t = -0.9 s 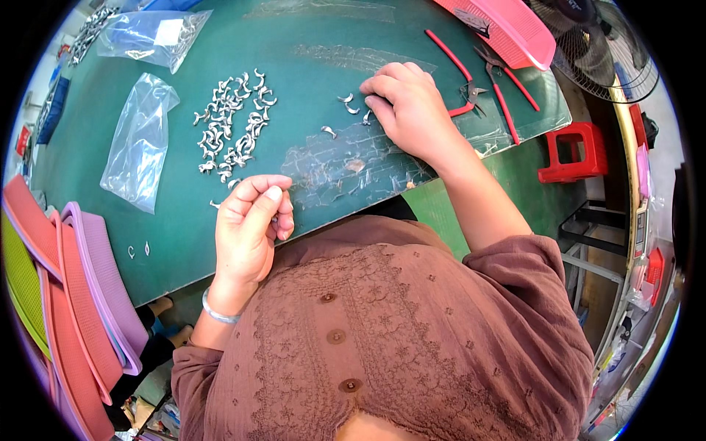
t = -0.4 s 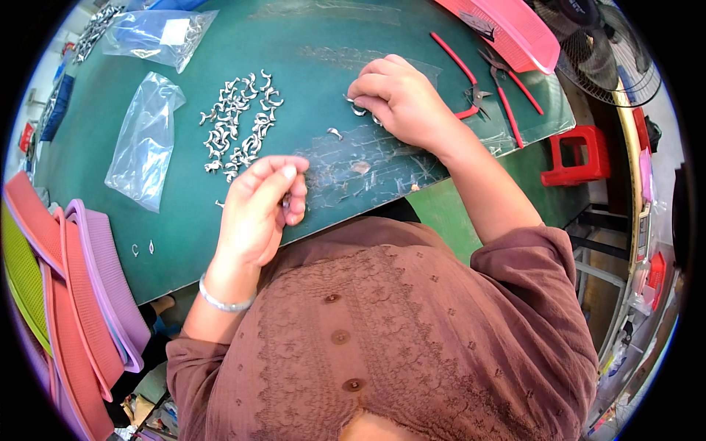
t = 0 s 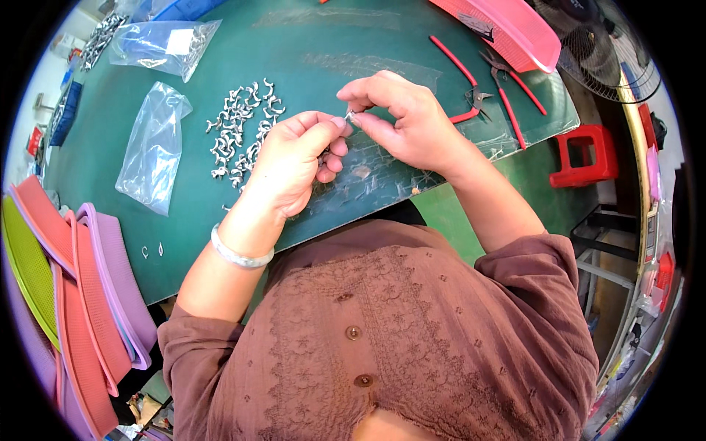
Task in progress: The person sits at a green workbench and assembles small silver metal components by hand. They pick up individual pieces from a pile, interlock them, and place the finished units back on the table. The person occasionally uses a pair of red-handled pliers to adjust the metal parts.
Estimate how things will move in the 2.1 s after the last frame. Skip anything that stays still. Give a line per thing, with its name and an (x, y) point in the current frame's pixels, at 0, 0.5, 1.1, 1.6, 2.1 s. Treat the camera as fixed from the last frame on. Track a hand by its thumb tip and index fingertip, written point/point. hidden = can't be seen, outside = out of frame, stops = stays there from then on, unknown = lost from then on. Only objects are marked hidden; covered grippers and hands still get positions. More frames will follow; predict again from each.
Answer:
small curved silver metal piece: (349, 116) (349, 111) (335, 107) (346, 106) (351, 109)
handful of silver metal pieces: (295, 187) (303, 165) (313, 139) hidden hidden
left hand: (338, 121)/(345, 131) (337, 120)/(345, 130) (324, 111)/(329, 127) (342, 103)/(337, 117) (348, 108)/(352, 118)
right hand: (361, 118)/(350, 98) (362, 119)/(352, 87) (365, 123)/(364, 117) (373, 118)/(369, 109) (370, 117)/(361, 89)

